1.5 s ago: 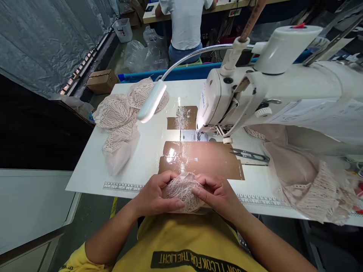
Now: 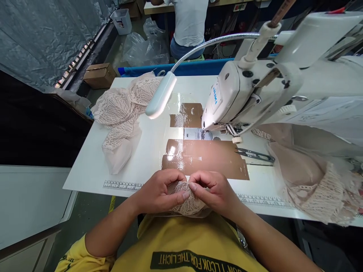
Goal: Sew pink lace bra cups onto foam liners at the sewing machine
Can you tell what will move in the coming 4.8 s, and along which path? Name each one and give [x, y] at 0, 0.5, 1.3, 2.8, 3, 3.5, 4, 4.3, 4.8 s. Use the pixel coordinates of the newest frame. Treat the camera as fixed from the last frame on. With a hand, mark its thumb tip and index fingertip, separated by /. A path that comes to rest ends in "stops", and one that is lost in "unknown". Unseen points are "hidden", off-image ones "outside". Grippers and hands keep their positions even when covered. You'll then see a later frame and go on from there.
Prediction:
pink lace bra cup with foam liner: [187, 200] [188, 200] [192, 198] [184, 138] [184, 136] [184, 134] [165, 145] [166, 146] [159, 144]
pink lace bra cup with foam liner: [121, 147] [121, 147] [121, 147] [121, 147] [121, 147] [121, 147] [121, 147] [111, 148] [196, 217]
left hand: [187, 191]/[185, 190] [192, 188]/[186, 190] [200, 184]/[193, 188] [199, 143]/[205, 142] [199, 142]/[204, 140] [196, 141]/[200, 132] [158, 160]/[161, 137] [100, 169]/[107, 161] [183, 169]/[183, 160]
right hand: [191, 184]/[191, 191] [194, 182]/[196, 188] [199, 179]/[201, 185] [216, 149]/[202, 144] [216, 150]/[202, 143] [212, 149]/[201, 141] [208, 148]/[202, 142] [203, 154]/[199, 143] [200, 207]/[181, 185]

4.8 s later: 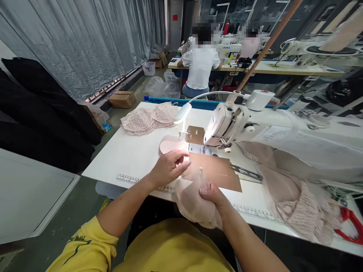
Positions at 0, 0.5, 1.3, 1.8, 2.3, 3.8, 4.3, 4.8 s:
pink lace bra cup with foam liner: [172, 147] [143, 150] stops
pink lace bra cup with foam liner: [196, 199] [216, 179] [200, 209] [190, 193] [196, 195] [193, 191] [188, 173] [187, 152]
left hand: [189, 163]/[189, 160] [168, 176]/[170, 155] [185, 192]/[186, 163] [180, 190]/[185, 173] [196, 211]/[202, 194] [195, 180]/[195, 186] [180, 153]/[177, 159] [198, 161]/[199, 165]
right hand: [200, 187]/[186, 177] [210, 198]/[208, 198] [197, 193]/[194, 192] [210, 177]/[204, 187] [202, 180]/[203, 184] [198, 177]/[198, 182] [210, 167]/[207, 167] [214, 161]/[206, 161]

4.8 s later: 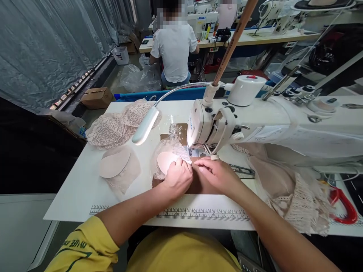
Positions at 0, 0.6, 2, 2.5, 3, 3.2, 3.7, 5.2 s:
pink lace bra cup with foam liner: [171, 159] [172, 158] [177, 183] [183, 184] [182, 182] [182, 180] [176, 172] [170, 170]
left hand: [184, 168]/[186, 172] [187, 163]/[191, 160] [178, 180]/[189, 181] [185, 178]/[186, 169] [189, 171]/[190, 160] [189, 170]/[191, 159] [181, 167]/[189, 162] [183, 178]/[192, 176]
right hand: [201, 168]/[193, 168] [201, 167]/[191, 163] [200, 167]/[190, 165] [201, 170]/[196, 174] [201, 168]/[194, 167] [202, 167]/[194, 166] [203, 167]/[194, 166] [207, 182]/[193, 177]

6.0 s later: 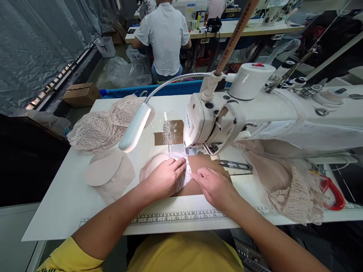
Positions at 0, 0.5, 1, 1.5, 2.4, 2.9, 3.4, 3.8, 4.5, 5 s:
pink lace bra cup with foam liner: [167, 172] [167, 161] [164, 152] [164, 147] [173, 175] [172, 175] [172, 167] [171, 159] [170, 154] [168, 153]
left hand: [177, 176]/[187, 166] [176, 167]/[186, 156] [178, 164]/[188, 159] [178, 155]/[186, 153] [180, 162]/[180, 158] [179, 168]/[187, 157] [179, 163]/[187, 156] [179, 160]/[186, 155] [182, 160]/[187, 155] [184, 169]/[187, 160]
right hand: [204, 180]/[192, 177] [199, 170]/[193, 172] [199, 164]/[188, 160] [199, 162]/[188, 156] [200, 163]/[189, 157] [200, 164]/[188, 158] [198, 162]/[188, 157] [198, 164]/[188, 159] [198, 164]/[188, 158] [197, 162]/[189, 156]

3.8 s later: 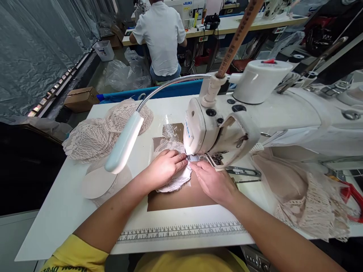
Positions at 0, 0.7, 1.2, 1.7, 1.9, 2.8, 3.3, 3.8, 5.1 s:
pink lace bra cup with foam liner: [171, 167] [170, 161] [168, 161] [168, 161] [167, 161] [164, 159] [163, 157] [162, 156] [151, 148]
left hand: [180, 167]/[188, 162] [183, 167]/[188, 161] [185, 178]/[188, 168] [185, 176]/[189, 167] [187, 176]/[189, 166] [186, 177]/[189, 172] [183, 176]/[188, 171] [186, 181]/[188, 176] [138, 159]/[136, 153]
right hand: [201, 171]/[189, 165] [200, 171]/[189, 164] [200, 169]/[191, 162] [201, 170]/[189, 164] [200, 170]/[190, 163] [200, 176]/[190, 174] [199, 175]/[188, 171] stops

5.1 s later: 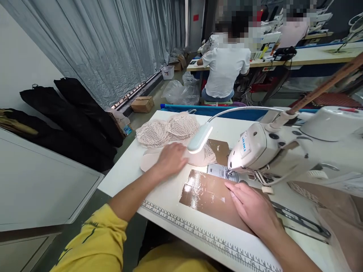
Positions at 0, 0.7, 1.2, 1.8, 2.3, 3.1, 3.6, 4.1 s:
pink lace bra cup with foam liner: [159, 159] [216, 212] [222, 206] [220, 204] [218, 204] [217, 200] [211, 187] [210, 185]
left hand: [186, 157]/[183, 152] [211, 193]/[217, 186] [216, 182]/[217, 182] [213, 176]/[216, 176] [218, 173]/[215, 176] [223, 189]/[228, 179] [217, 179]/[225, 177] [223, 188]/[228, 184]
right hand: [235, 192]/[226, 184] [236, 201]/[229, 200] [232, 203]/[237, 217] [232, 196]/[236, 210] [229, 193]/[226, 182] [231, 190]/[227, 180] [240, 189]/[230, 182] [239, 192]/[228, 186]

